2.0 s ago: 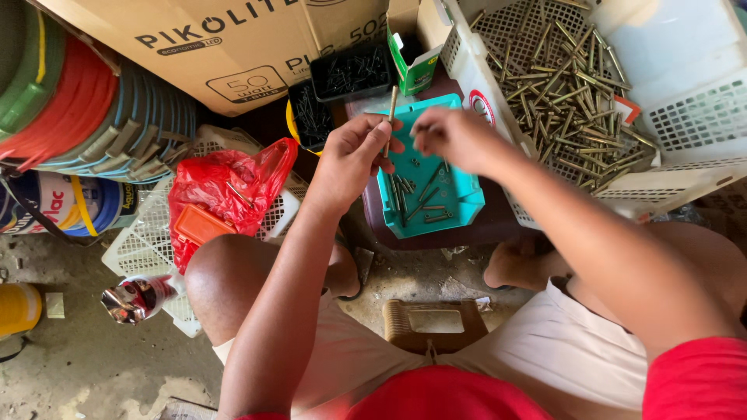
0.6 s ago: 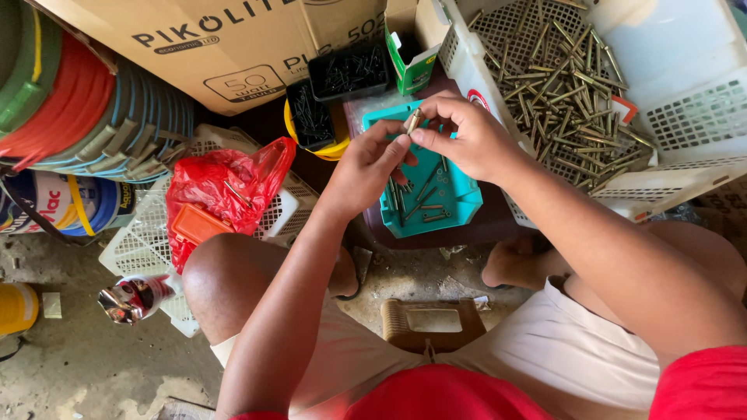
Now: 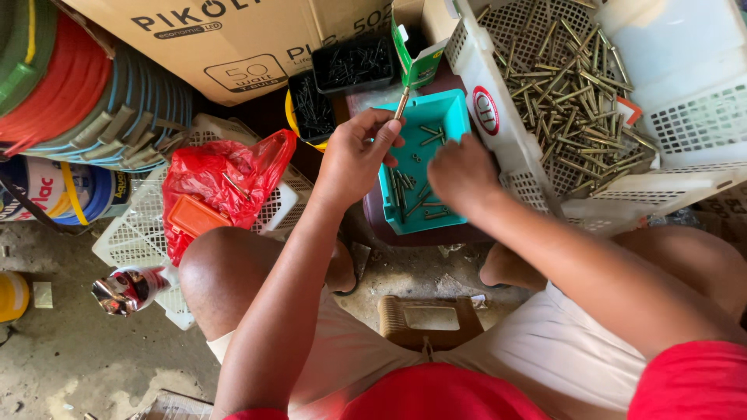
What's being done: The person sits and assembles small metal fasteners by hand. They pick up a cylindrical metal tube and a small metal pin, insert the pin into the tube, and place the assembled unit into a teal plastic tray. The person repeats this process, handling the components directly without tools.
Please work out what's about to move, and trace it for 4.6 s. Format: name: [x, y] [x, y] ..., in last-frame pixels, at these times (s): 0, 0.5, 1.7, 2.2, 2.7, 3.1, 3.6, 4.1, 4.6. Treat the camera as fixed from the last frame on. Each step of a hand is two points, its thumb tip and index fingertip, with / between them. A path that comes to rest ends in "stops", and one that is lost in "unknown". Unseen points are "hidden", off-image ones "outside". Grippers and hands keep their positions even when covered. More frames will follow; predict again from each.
brass anchor bolt: [400, 107] [390, 104] [423, 126] [415, 129] [404, 113] [404, 115] [405, 115] [405, 114] [416, 120]
left hand: [395, 124]/[402, 120] [386, 119]/[393, 117] [415, 139]/[418, 141] [409, 140]/[413, 140] [394, 129]/[397, 118] [394, 130]/[398, 124] [393, 132]/[397, 123] [396, 129]/[398, 122] [405, 135]/[410, 133]
right hand: [441, 172]/[444, 178] [436, 188]/[443, 195] [434, 119]/[430, 108] [427, 123]/[426, 116] [409, 152]/[404, 154] [415, 175]/[413, 178] [416, 177]/[419, 177] [414, 149]/[405, 145] [461, 115]/[455, 104]

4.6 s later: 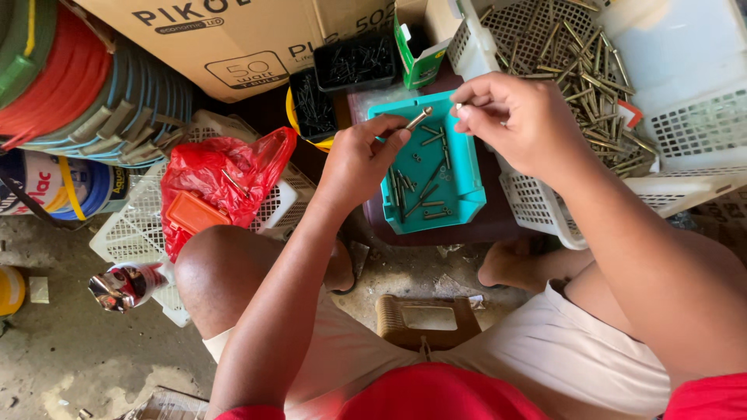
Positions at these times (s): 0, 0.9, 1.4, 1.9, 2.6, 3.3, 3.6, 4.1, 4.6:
brass anchor bolt: [417, 119] [433, 136] [436, 141] [438, 148] [434, 143] [436, 141] [433, 146] [436, 142] hidden
small metal nut: [458, 107] [449, 125] hidden hidden hidden [454, 136] hidden hidden hidden
left hand: [406, 133]/[410, 132] [417, 143]/[421, 135] [422, 149]/[425, 141] [425, 155]/[428, 147] [420, 150]/[421, 141] [421, 149]/[422, 137] [425, 151]/[424, 142] [428, 151]/[428, 141] [409, 134]/[403, 129]
right hand: [462, 114]/[455, 103] [460, 123]/[452, 118] [453, 124]/[460, 128] [456, 129]/[481, 164] [452, 136]/[457, 137] [452, 148]/[459, 131] [445, 143]/[454, 137] [450, 141]/[452, 136] [585, 71]/[613, 62]

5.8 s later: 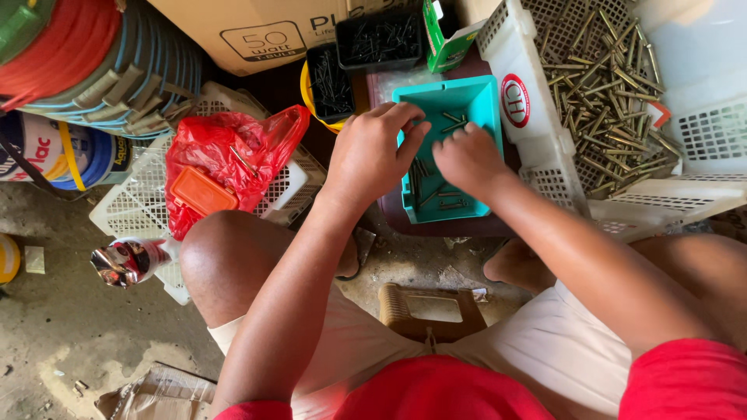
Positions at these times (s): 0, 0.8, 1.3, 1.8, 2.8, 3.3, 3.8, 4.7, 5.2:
brass anchor bolt: hidden [414, 93] [416, 93] [422, 97] [432, 122] [420, 100] [412, 92] [405, 82] [411, 86]
left hand: [425, 127]/[421, 119] [396, 120]/[397, 117] [395, 118]/[397, 118] [395, 116]/[401, 116] [442, 136]/[442, 118] [422, 117]/[422, 124] [411, 109]/[418, 110] [403, 103]/[413, 102] [408, 110]/[419, 105]
right hand: [440, 150]/[447, 155] [436, 150]/[425, 133] [432, 156]/[429, 146] [472, 84]/[459, 74] [440, 108]/[435, 104] [461, 91]/[457, 84] [463, 112]/[463, 104] [444, 181]/[449, 189] [440, 155]/[441, 142]

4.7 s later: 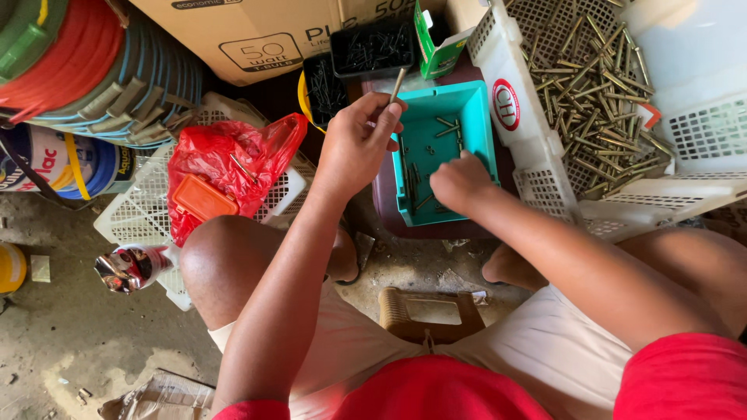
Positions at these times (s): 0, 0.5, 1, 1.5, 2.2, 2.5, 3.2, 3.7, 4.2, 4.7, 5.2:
brass anchor bolt: [397, 87] [403, 92] [444, 112] [457, 108] [418, 93] [405, 94] [396, 99] [394, 104] [386, 110] [385, 113] [390, 117]
brass sleeve tube: hidden hidden [472, 76] [463, 102] hidden hidden hidden hidden hidden hidden hidden
left hand: [395, 108]/[405, 107] [400, 115]/[411, 109] [433, 134]/[444, 137] [447, 128]/[458, 110] [419, 113]/[424, 107] [406, 113]/[412, 105] [399, 117]/[404, 112] [395, 122]/[400, 116] [385, 130]/[391, 124] [383, 131]/[389, 125] [390, 133]/[395, 128]
right hand: [440, 184]/[446, 193] [434, 158]/[435, 146] [474, 81]/[478, 68] [460, 116]/[460, 100] [454, 147]/[460, 140] [448, 157]/[455, 161] [448, 173]/[457, 179] [448, 175]/[458, 181] [438, 186]/[443, 189] [437, 165]/[440, 170] [436, 158]/[440, 166]

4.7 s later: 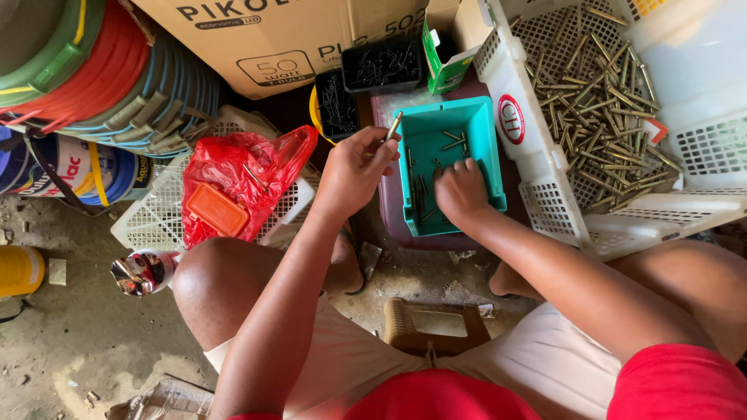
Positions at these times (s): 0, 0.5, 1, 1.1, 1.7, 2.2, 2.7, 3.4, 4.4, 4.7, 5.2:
brass anchor bolt: [393, 127] [398, 130] [410, 136] [416, 137] [422, 145] [409, 133] [406, 138] [417, 138] [450, 153] [458, 161] [473, 155]
small metal nut: hidden hidden hidden hidden hidden hidden hidden [457, 137] [469, 149] [475, 159] [491, 155]
left hand: [391, 144]/[397, 138] [397, 146]/[403, 142] [402, 154]/[410, 146] [407, 156]/[411, 145] [417, 159]/[420, 148] [403, 152]/[409, 140] [400, 157]/[402, 146] [404, 151]/[413, 146] [434, 165]/[430, 166] [443, 172]/[436, 173] [456, 167]/[450, 164]
right hand: [444, 177]/[446, 182] [443, 171]/[447, 178] [428, 137]/[424, 130] [438, 127]/[430, 117] [432, 139]/[429, 127] [431, 137]/[431, 131] [439, 183]/[445, 189] [464, 147]/[461, 129] [476, 146]/[478, 142] [483, 139]/[488, 174] [503, 138]/[507, 164]

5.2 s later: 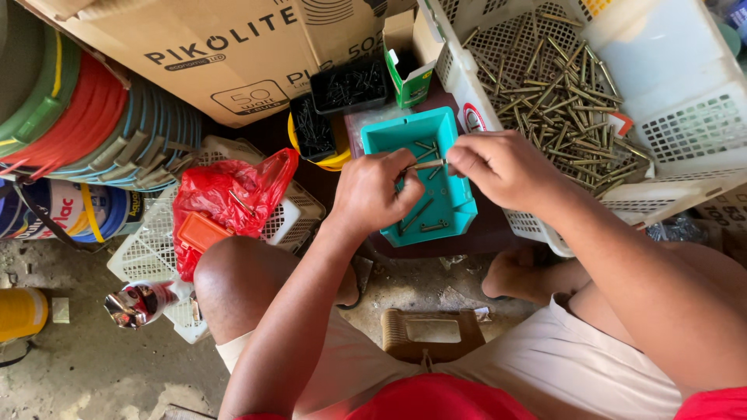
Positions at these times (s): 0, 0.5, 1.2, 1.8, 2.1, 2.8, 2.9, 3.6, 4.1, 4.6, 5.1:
brass anchor bolt: [428, 165] [440, 160] [439, 158] [438, 165] [439, 167] [524, 126] [561, 112] hidden hidden hidden hidden
small metal nut: [445, 163] [460, 157] hidden hidden [459, 163] hidden hidden hidden hidden hidden hidden
left hand: [415, 177]/[410, 174] [424, 174]/[419, 173] [424, 172]/[419, 171] [425, 176]/[417, 178] [425, 179]/[417, 180] [453, 154]/[448, 150] [443, 146]/[443, 142] [399, 137]/[401, 138] [391, 133]/[395, 136] [378, 135]/[378, 133] [365, 126]/[367, 122]
right hand: [450, 146]/[460, 170] [469, 143]/[472, 157] [463, 152]/[466, 152] [459, 157]/[469, 166] [453, 167]/[461, 156] [536, 121]/[533, 112] [573, 100]/[576, 90] [538, 111]/[547, 100] [499, 133]/[497, 127] [434, 173]/[433, 165] [423, 175]/[430, 177]

